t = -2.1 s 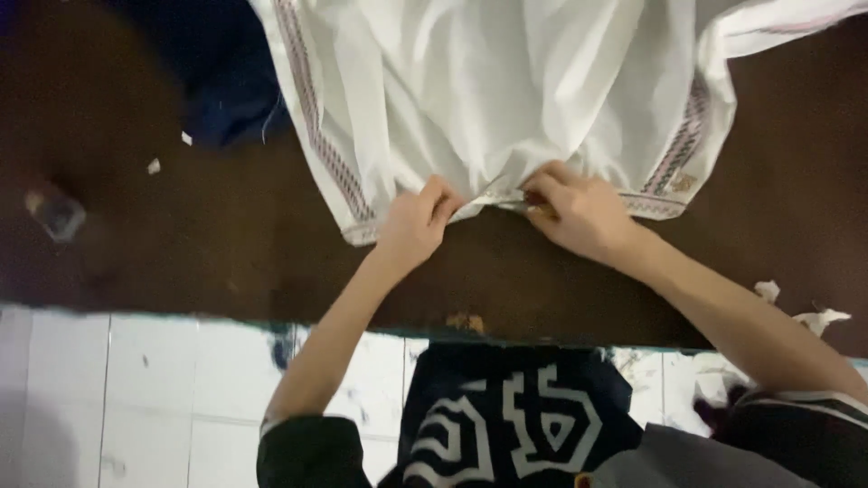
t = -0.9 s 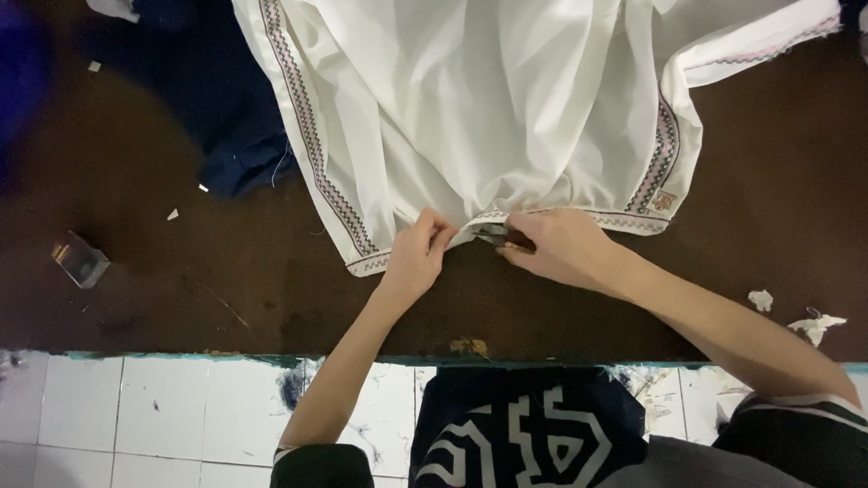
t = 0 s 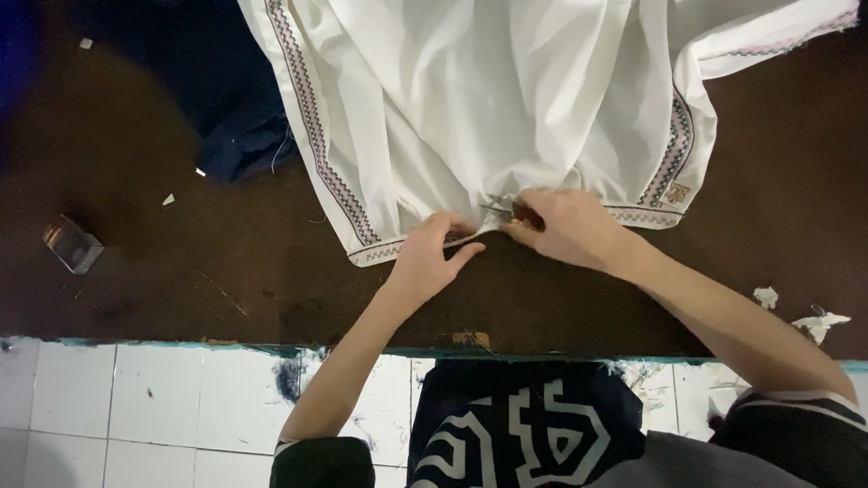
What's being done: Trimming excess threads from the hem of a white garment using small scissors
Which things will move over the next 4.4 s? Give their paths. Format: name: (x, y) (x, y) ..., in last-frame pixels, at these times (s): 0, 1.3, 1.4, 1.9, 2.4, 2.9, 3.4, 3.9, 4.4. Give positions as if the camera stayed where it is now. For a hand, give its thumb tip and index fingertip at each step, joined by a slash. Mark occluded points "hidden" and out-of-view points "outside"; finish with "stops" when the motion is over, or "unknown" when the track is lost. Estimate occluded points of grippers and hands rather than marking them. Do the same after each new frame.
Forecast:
small yellow-handled thread scissors: (513, 210) (500, 241) (534, 233) (664, 204) (700, 230) (664, 191) (663, 197) (714, 158) (760, 227)
left hand: (479, 241)/(467, 231) (466, 229)/(455, 235) (478, 236)/(466, 241) (546, 252)/(555, 236) (477, 252)/(478, 209) (544, 224)/(549, 207) (532, 200)/(532, 202) (656, 297)/(642, 289) (616, 261)/(634, 244)
right hand: (509, 231)/(522, 212) (509, 253)/(524, 244) (540, 247)/(552, 237) (663, 210)/(665, 194) (688, 229)/(686, 202) (636, 194)/(634, 188) (640, 195)/(634, 190) (683, 161)/(671, 181) (729, 221)/(723, 213)

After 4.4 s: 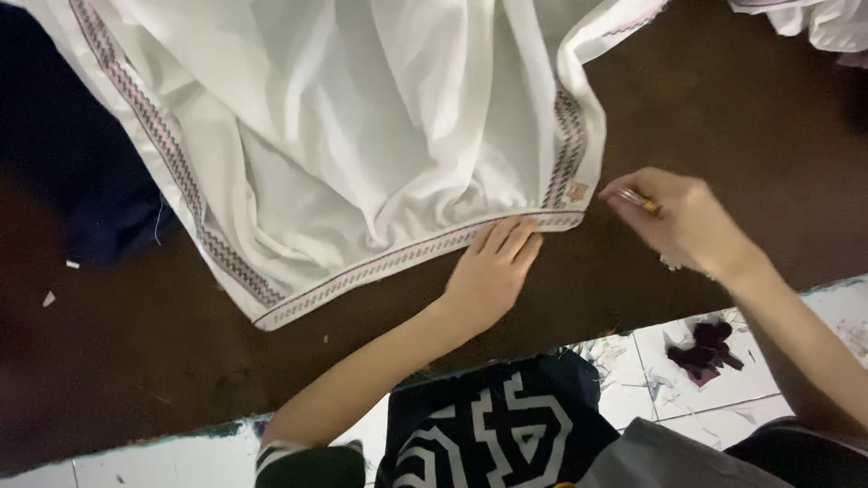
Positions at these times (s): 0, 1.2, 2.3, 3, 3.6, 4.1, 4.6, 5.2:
small yellow-handled thread scissors: (640, 202) (528, 238) (559, 203) (538, 220) (532, 218) (542, 213) (544, 236) (571, 209)
left hand: (524, 260)/(537, 239) (488, 224)/(486, 227) (576, 327)/(558, 287) (507, 275)/(499, 255) (508, 268)/(496, 259) (488, 243)/(505, 228) (486, 223)/(493, 224) (607, 369)/(594, 352)
right hand: (613, 202)/(607, 193) (533, 255)/(537, 231) (560, 217)/(560, 192) (537, 232)/(538, 206) (532, 232)/(538, 204) (540, 223)/(547, 208) (542, 248)/(549, 232) (565, 225)/(570, 198)

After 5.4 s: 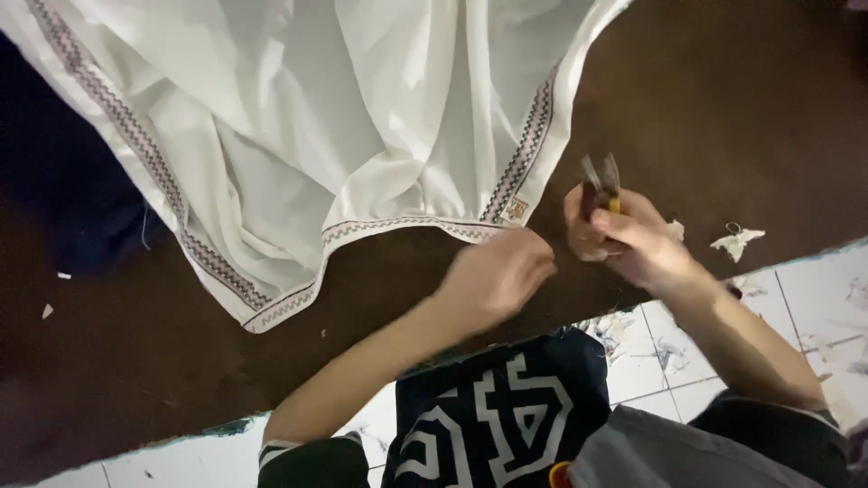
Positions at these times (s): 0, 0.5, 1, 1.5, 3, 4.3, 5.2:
small yellow-handled thread scissors: (602, 190) (563, 241) (552, 245) (549, 249) (548, 254) (550, 259) (625, 286)
left hand: (553, 272)/(547, 261) (530, 276)/(544, 269) (507, 280)/(535, 291) (518, 291)/(527, 299) (510, 289)/(523, 303) (510, 295)/(533, 314) (475, 242)/(471, 237)
right hand: (591, 222)/(567, 208) (561, 280)/(552, 259) (552, 280)/(543, 266) (548, 285)/(541, 271) (542, 292)/(540, 279) (546, 300)/(542, 285) (606, 295)/(599, 290)

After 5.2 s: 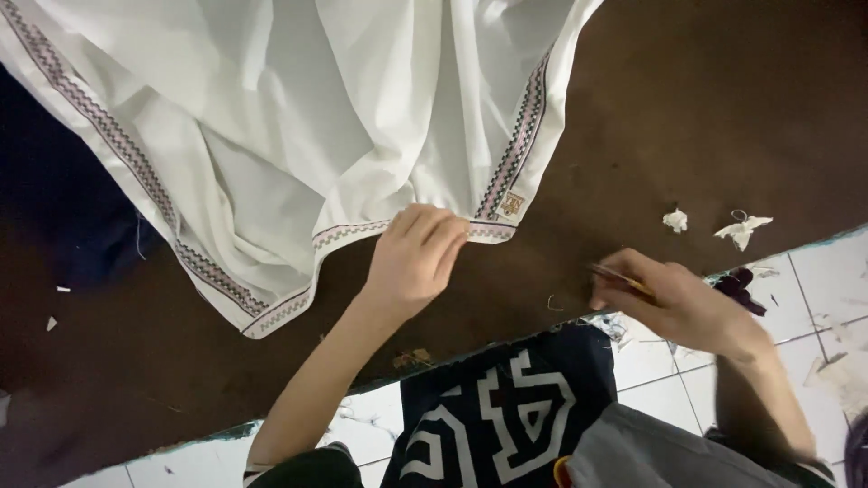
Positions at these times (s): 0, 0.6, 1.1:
white garment with zigzag trim: (328, 129) (313, 117) (314, 117)
small yellow-handled thread scissors: (625, 281) (493, 198) (503, 184)
left hand: (470, 240)/(465, 235) (464, 215)/(459, 210) (474, 214)/(462, 208)
right hand: (606, 290)/(599, 285) (495, 215)/(486, 184) (483, 211)/(486, 205)

